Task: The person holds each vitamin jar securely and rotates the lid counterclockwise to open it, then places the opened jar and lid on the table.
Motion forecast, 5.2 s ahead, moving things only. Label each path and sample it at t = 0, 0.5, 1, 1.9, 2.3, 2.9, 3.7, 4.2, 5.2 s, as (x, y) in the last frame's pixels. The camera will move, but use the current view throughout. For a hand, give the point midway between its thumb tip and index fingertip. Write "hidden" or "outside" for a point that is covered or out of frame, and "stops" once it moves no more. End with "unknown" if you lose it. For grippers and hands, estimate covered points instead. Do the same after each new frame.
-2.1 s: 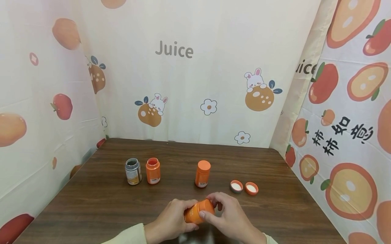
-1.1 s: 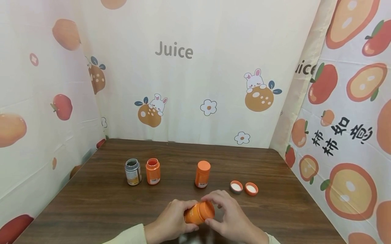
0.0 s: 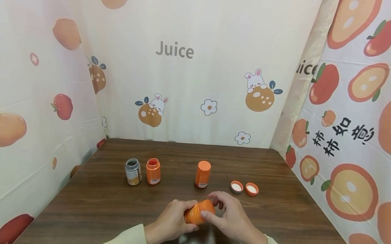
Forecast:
right hand: (204, 207) (204, 210) (204, 210) (203, 213) (204, 208) (204, 211) (204, 213) (205, 215) (209, 214)

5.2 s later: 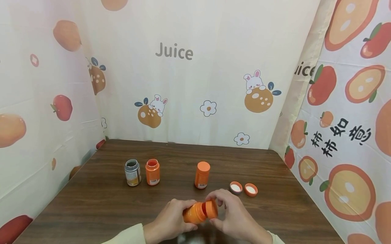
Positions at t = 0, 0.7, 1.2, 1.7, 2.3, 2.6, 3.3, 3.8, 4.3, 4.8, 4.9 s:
light orange vitamin jar: (194, 214) (194, 208) (193, 206) (192, 205) (191, 204) (190, 204) (187, 202) (185, 201) (184, 199) stops
orange jar lid: (211, 209) (216, 208) (220, 206) (225, 203) (232, 201) (235, 201) (242, 200) (249, 201) (254, 201) stops
left hand: (200, 222) (199, 215) (197, 212) (196, 211) (194, 209) (193, 208) (190, 206) (188, 205) (187, 204) stops
right hand: (208, 214) (214, 212) (217, 209) (222, 207) (228, 204) (232, 204) (242, 203) (250, 205) (255, 205) (257, 207) (258, 207)

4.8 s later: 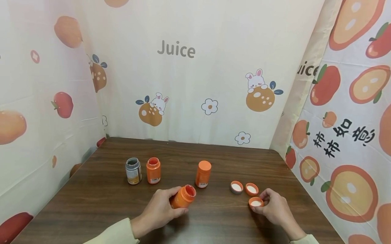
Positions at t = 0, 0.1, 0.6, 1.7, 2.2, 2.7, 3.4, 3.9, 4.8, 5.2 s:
light orange vitamin jar: (183, 198) (183, 197) (182, 196) (165, 186) (155, 183) (142, 183) (133, 184) (130, 184) stops
left hand: (187, 202) (187, 202) (186, 200) (168, 189) (156, 186) (143, 186) (132, 185) (130, 186) (133, 177) (147, 175)
right hand: (257, 206) (258, 207) (258, 209) (251, 201) (243, 202) (240, 203) (240, 203) (239, 203) (236, 203) (235, 204)

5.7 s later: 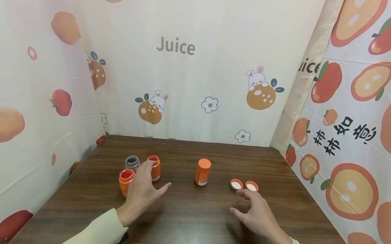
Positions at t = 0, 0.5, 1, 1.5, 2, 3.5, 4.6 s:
left hand: (162, 175) (173, 177) (181, 177) (189, 178) (195, 176) (204, 171) (204, 171)
right hand: (233, 203) (230, 204) (228, 207) (224, 209) (221, 212) (217, 214) (217, 214)

